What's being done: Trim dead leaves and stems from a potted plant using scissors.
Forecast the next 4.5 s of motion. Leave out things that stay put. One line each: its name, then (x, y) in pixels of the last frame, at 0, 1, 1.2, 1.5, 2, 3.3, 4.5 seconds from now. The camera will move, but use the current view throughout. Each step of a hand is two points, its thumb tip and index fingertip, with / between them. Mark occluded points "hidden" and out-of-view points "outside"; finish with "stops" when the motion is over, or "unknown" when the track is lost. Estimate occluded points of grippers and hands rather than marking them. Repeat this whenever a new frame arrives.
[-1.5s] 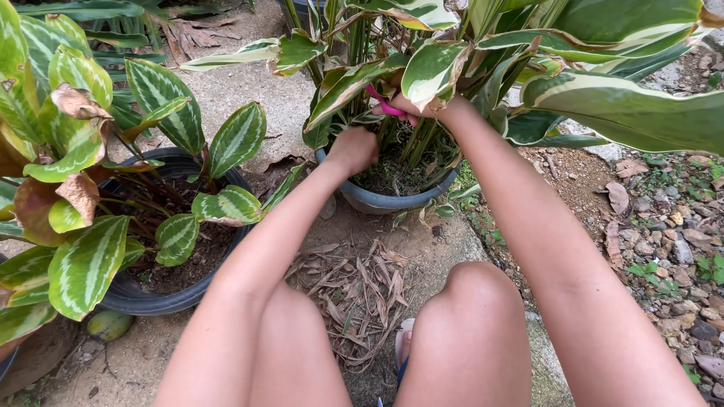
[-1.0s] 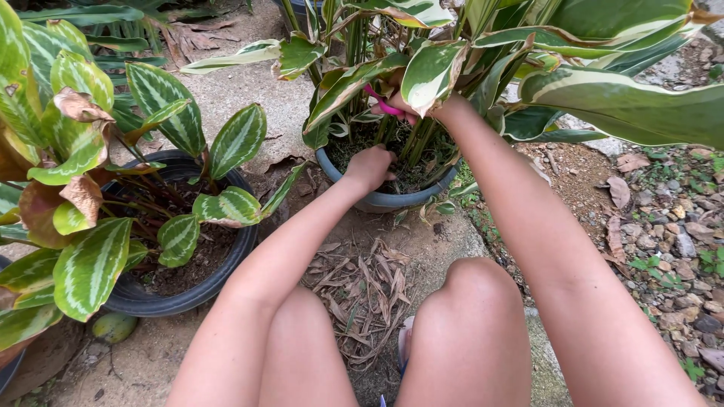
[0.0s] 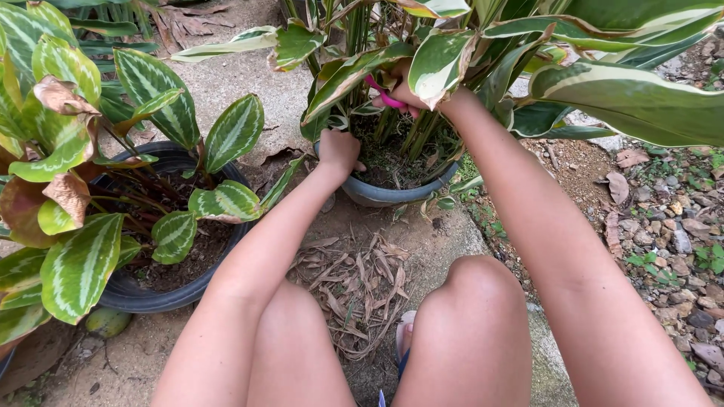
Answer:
pink-handled scissors: (386, 96) (385, 93) (385, 93) (391, 96) (396, 93) (383, 102) (500, 223)
left hand: (361, 173)/(344, 155) (362, 130)/(363, 128) (362, 133)/(361, 135) (379, 181)/(378, 178) (358, 140)/(342, 140) (391, 162)/(391, 163) (424, 193)/(392, 196)
right hand: (371, 106)/(391, 97) (370, 100)/(399, 105) (371, 100)/(395, 103) (377, 102)/(399, 99) (384, 102)/(401, 95) (371, 112)/(401, 111) (495, 244)/(519, 250)

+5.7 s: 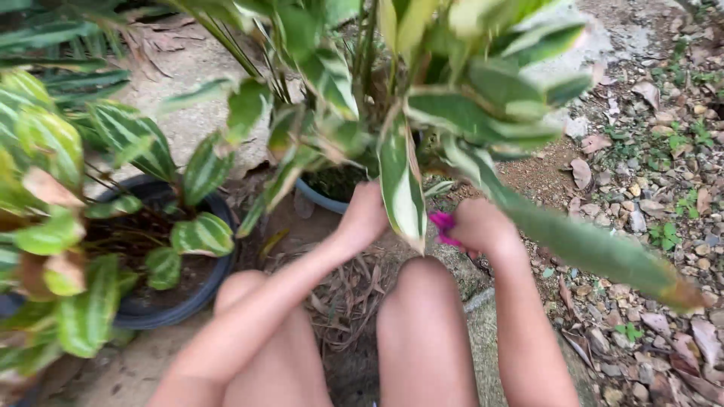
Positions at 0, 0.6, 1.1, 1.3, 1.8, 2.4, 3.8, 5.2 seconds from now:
pink-handled scissors: (443, 225) (292, 340) outside outside outside (371, 336) outside outside
left hand: (401, 198)/(401, 185) (289, 303)/(299, 306) outside outside outside (325, 306)/(366, 305) outside outside
right hand: (444, 230)/(461, 241) (284, 351)/(285, 351) (166, 398)/(185, 350) outside outside (510, 351)/(466, 271) outside outside

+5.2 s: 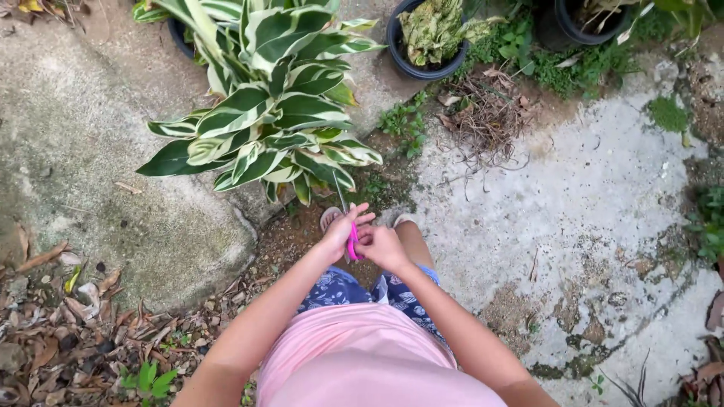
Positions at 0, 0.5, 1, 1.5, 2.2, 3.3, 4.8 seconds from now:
pink-handled scissors: (351, 232) (405, 207) (439, 179) (365, 135) (363, 149) (330, 172) (343, 162)
crumpled dry leaf with thick stalk: hidden hidden hidden hidden (332, 137) (346, 130) hidden
left hand: (353, 204)/(368, 205) (349, 195)/(349, 189) (365, 224)/(355, 221) (355, 176)/(353, 170) (313, 142)/(311, 136) (323, 139)/(312, 128) (349, 134)/(340, 125)
right hand: (356, 249)/(357, 241) (417, 218)/(419, 209) (439, 181)/(451, 174) (373, 145)/(378, 142) (367, 159)/(373, 151) (344, 113)/(343, 119) (405, 130)/(405, 122)

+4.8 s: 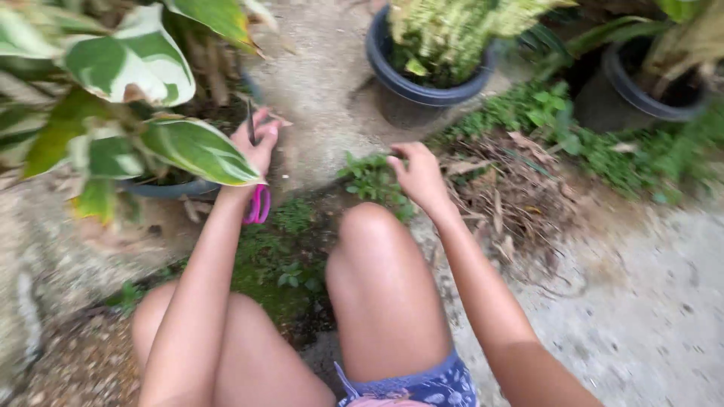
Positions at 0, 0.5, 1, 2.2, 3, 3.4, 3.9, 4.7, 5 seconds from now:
pink-handled scissors: (257, 187) (216, 187) (207, 191) (241, 186) (215, 194) (207, 190) (210, 191) (206, 193) (217, 195)
dry brown leaf on thin stalk: hidden hidden (268, 103) (428, 122) hidden hidden hidden hidden hidden
long dry stem with withered leaf: hidden hidden hidden hidden hidden hidden hidden (228, 115) (235, 86)
left hand: (279, 133)/(271, 118) (202, 121)/(186, 91) (210, 117)/(177, 90) (244, 116)/(220, 94) (219, 130)/(197, 104) (208, 129)/(195, 104) (206, 128)/(193, 98) (208, 129)/(194, 100) (235, 138)/(213, 105)
right hand: (392, 159)/(395, 147) (250, 101)/(237, 83) (271, 77)/(272, 74) (469, 133)/(467, 138) (235, 90)/(231, 71) (246, 78)/(240, 79) (229, 116)/(226, 103) (231, 142)/(250, 135) (252, 104)/(259, 107)

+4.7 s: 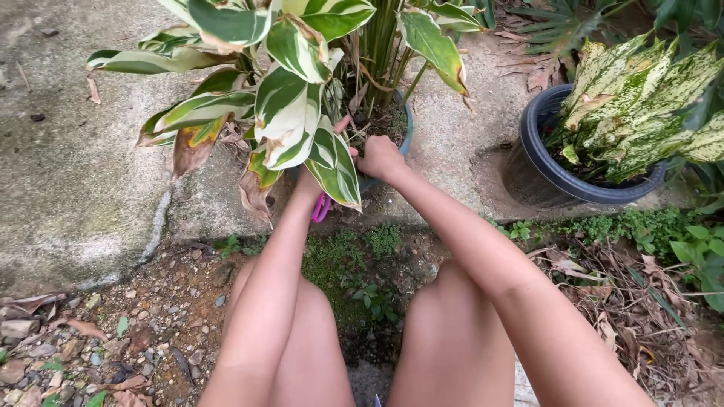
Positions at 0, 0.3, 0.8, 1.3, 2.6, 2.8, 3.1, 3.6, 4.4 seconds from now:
pink-handled scissors: (322, 203) (331, 208) (404, 217) (353, 206) (308, 201) (309, 201) (308, 202) (351, 212) (287, 184)
long dry stem with withered leaf: (360, 133) (380, 112) (595, 197) hidden hidden hidden hidden hidden hidden
narrow dry tan leaf: hidden hidden hidden hidden (410, 265) (407, 250) (418, 263) (478, 254) hidden
left hand: (347, 147)/(344, 117) (366, 161)/(358, 126) (441, 199)/(452, 183) (393, 156)/(371, 108) (342, 146)/(329, 104) (338, 147)/(332, 105) (344, 154)/(331, 106) (382, 146)/(375, 111) (337, 119)/(343, 108)
right hand: (353, 159)/(371, 157) (389, 133)/(393, 136) (637, 262)/(644, 269) (451, 178)/(448, 158) (374, 156)/(368, 151) (348, 174)/(367, 169) (351, 177)/(366, 167) (534, 183)/(536, 184) (366, 169)/(350, 155)

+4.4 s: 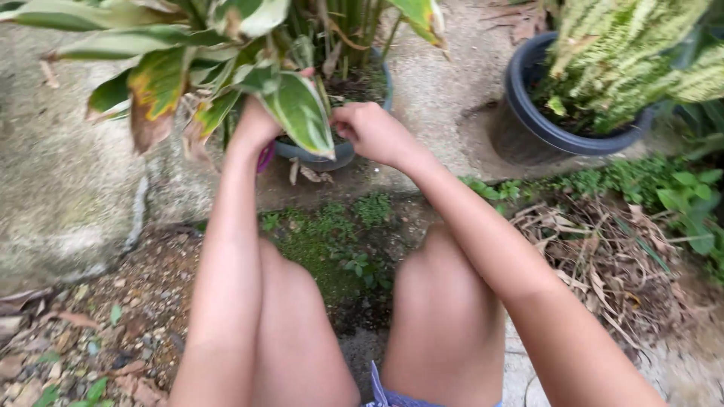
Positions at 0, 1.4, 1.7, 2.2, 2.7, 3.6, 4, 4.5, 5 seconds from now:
pink-handled scissors: (266, 155) (277, 157) (276, 157) (400, 151) (356, 135) (256, 97) (272, 170) (293, 164) (311, 159)
bunch of dry leaf strips: (308, 172) (319, 179) (363, 178) (604, 229) hidden hidden hidden hidden hidden
short dry stalk piece: hidden hidden hidden hidden hidden (310, 109) (388, 182) hidden hidden
left hand: (311, 84)/(316, 72) (310, 97)/(307, 91) (308, 105)/(306, 89) (436, 151)/(440, 136) (313, 131)/(316, 123) (257, 125)/(268, 101) (303, 170)/(322, 167) (377, 100)/(381, 58) (333, 104)/(322, 50)
right hand: (346, 134)/(328, 121) (306, 140)/(311, 133) (342, 142)/(347, 149) (635, 206)/(641, 205) (407, 160)/(400, 147) (312, 137)/(307, 132) (400, 188)/(397, 183) (479, 153)/(480, 132) (349, 44)/(355, 32)

